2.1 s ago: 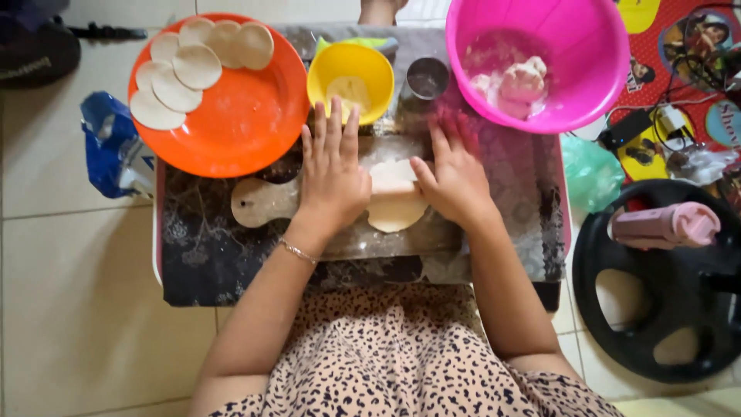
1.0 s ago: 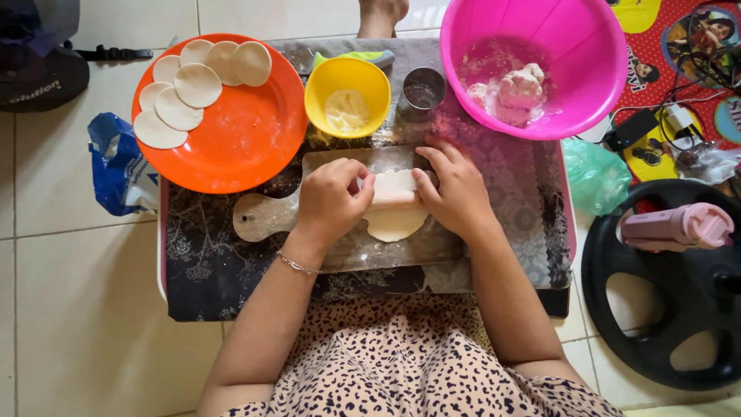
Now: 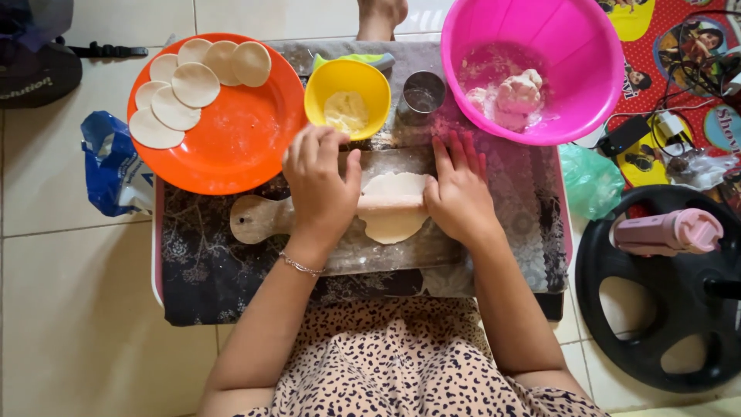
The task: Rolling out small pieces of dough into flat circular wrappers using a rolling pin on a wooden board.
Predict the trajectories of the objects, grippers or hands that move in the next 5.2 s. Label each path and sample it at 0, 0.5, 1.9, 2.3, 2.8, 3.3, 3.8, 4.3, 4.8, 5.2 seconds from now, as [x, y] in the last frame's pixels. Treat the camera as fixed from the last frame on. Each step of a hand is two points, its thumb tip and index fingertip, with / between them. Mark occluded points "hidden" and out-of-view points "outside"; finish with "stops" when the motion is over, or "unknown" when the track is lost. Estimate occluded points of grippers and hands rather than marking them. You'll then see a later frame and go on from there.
wooden rolling pin: [391, 204] [393, 203] [394, 205] [391, 206] [393, 215] [392, 215] [394, 215] [395, 230] [395, 237] [393, 228]
left hand: [358, 151]/[349, 138] [372, 165]/[356, 171] [370, 163]/[351, 184] [369, 163]/[350, 183] [359, 175]/[333, 141] [368, 173]/[316, 132] [371, 177]/[321, 135] [371, 206]/[331, 164] [373, 229]/[336, 182] [366, 202]/[325, 159]
right hand: [430, 182]/[436, 141] [428, 182]/[433, 142] [418, 180]/[427, 141] [414, 180]/[425, 141] [423, 189]/[433, 150] [421, 183]/[435, 144] [421, 183]/[438, 146] [423, 214]/[434, 176] [420, 228]/[436, 187] [420, 203]/[433, 165]

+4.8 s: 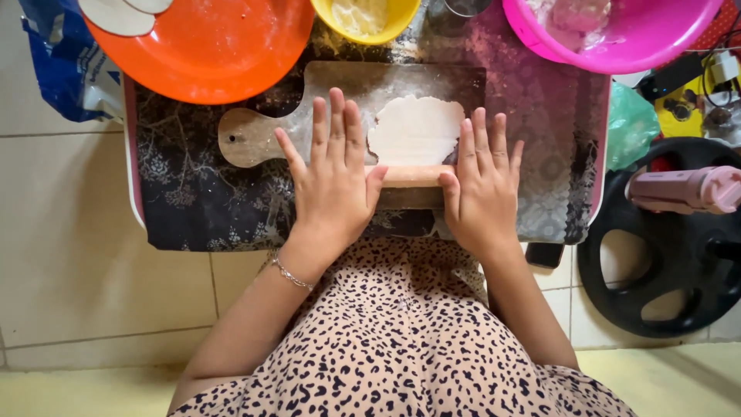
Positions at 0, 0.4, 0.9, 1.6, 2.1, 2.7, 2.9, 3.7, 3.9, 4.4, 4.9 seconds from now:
wooden rolling pin: [411, 176] [409, 165] [408, 187] [410, 189] [416, 182] [408, 156] [408, 154] [409, 159] [411, 170] [412, 171] [414, 213]
flattened piece of dough: [415, 138] [411, 145] [411, 146] [415, 149] [417, 154] [409, 153] [410, 153] [408, 156] [407, 150] [410, 149] [421, 158]
left hand: [386, 163]/[349, 103] [380, 131]/[338, 70] [381, 181]/[352, 121] [379, 184]/[355, 126] [381, 186]/[374, 169] [379, 144]/[366, 110] [359, 125]/[322, 58] [378, 126]/[333, 66] [381, 156]/[344, 95] [385, 158]/[351, 97] [385, 197]/[371, 143]
right hand: [441, 169]/[466, 122] [444, 139]/[465, 95] [439, 183]/[465, 135] [438, 186]/[466, 137] [465, 180]/[471, 163] [456, 111]/[473, 81] [440, 113]/[473, 56] [442, 110]/[462, 60] [446, 137]/[465, 90] [447, 138]/[465, 92] [445, 223]/[449, 192]

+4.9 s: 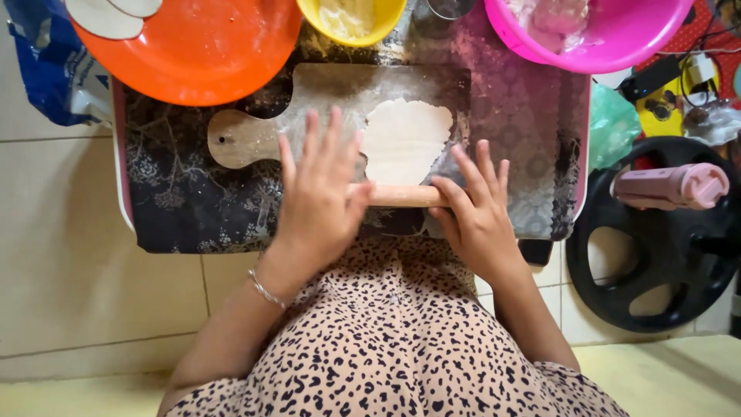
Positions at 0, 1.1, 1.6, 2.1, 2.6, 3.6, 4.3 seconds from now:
wooden rolling pin: [399, 196] [559, 151] [550, 150] [549, 152] [549, 150] [385, 149] [385, 137]
flattened piece of dough: [404, 141] [413, 144] [414, 155] [419, 154] [412, 160] [382, 135] [383, 131]
left hand: [371, 178]/[357, 128] [405, 124]/[407, 57] [399, 121]/[397, 93] [406, 156]/[384, 113] [407, 133]/[411, 137] [322, 99]/[328, 72] [362, 84]/[319, 25]
right hand: [430, 207]/[433, 177] [572, 186]/[594, 166] [566, 187]/[587, 167] [562, 187]/[586, 168] [565, 187]/[587, 166] [419, 158]/[425, 131] [417, 99]/[435, 54]

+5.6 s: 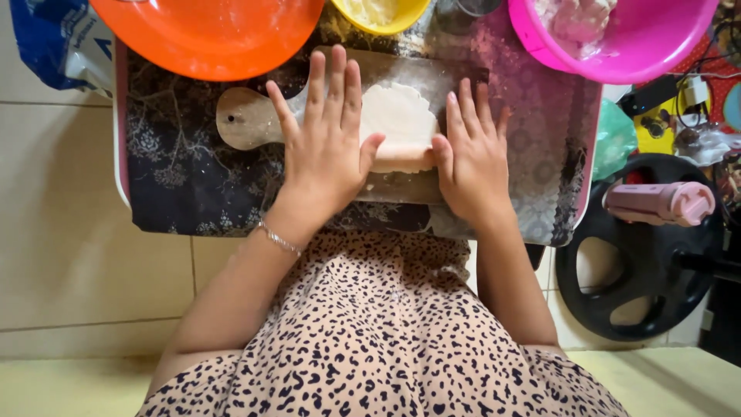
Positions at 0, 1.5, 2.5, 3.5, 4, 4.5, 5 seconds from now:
wooden rolling pin: [403, 156] [397, 132] [394, 159] [625, 150] [627, 148] [581, 122] [394, 129]
flattened piece of dough: [395, 126] [392, 129] [399, 127] [408, 135] [453, 123] [409, 118] [399, 117]
left hand: [383, 128]/[351, 62] [372, 65]/[327, 2] [380, 110]/[354, 45] [389, 105]/[388, 81] [438, 93]/[438, 103] [391, 176]/[393, 165] [378, 80]/[343, 18]
right hand: [435, 136]/[451, 95] [434, 79]/[469, 43] [416, 173]/[428, 129] [608, 189]/[636, 172] [612, 188]/[635, 169] [571, 168]/[590, 148] [423, 144]/[429, 117]

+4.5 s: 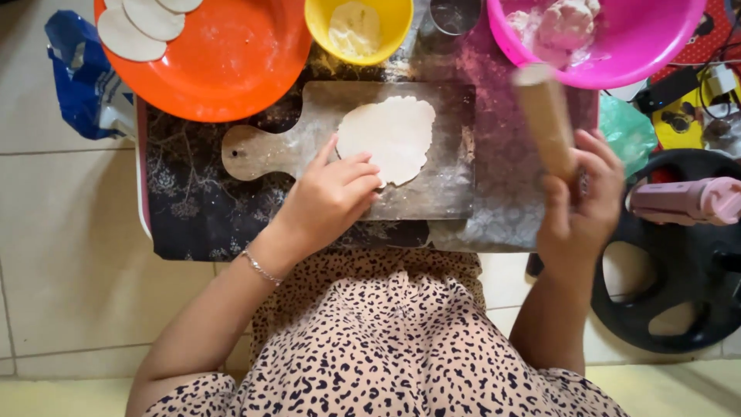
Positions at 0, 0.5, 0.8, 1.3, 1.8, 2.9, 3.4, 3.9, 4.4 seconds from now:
wooden rolling pin: [551, 130] [378, 150] [382, 144] [384, 154] [384, 161] [387, 162] [388, 180] [383, 133] [388, 190]
left hand: [376, 194]/[376, 184] [359, 106]/[322, 55] [355, 101]/[313, 46] [357, 112]/[305, 58] [359, 130]/[313, 73] [365, 137]/[323, 81] [370, 167]/[327, 115] [366, 77]/[321, 24] [380, 211]/[347, 157]
right hand: [546, 174]/[564, 154] [407, 161]/[409, 136] [411, 99]/[425, 74] [412, 115]/[434, 77] [412, 128]/[431, 87] [412, 134]/[432, 91] [415, 168]/[437, 119] [405, 86]/[413, 34] [409, 204]/[426, 150]

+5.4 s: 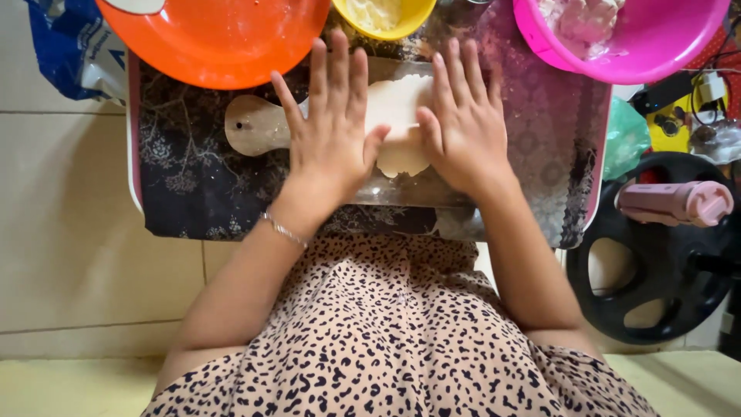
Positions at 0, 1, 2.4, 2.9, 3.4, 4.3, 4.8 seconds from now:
wooden rolling pin: [399, 136] [398, 161] [546, 156] [554, 153] [578, 150] [394, 136] [399, 142]
flattened piece of dough: [399, 123] [400, 125] [411, 128] [418, 130] [431, 175] [385, 121] [392, 114]
left hand: [387, 118]/[357, 49] [384, 173]/[360, 111] [382, 109]/[370, 70] [403, 126]/[384, 94] [434, 155]/[432, 155] [382, 97]/[347, 22] [379, 108]/[344, 35]
right hand: [421, 104]/[441, 54] [418, 166]/[440, 108] [556, 194]/[580, 168] [566, 195]/[590, 167] [580, 195]/[607, 167] [418, 127]/[424, 115] [436, 109]/[448, 58]

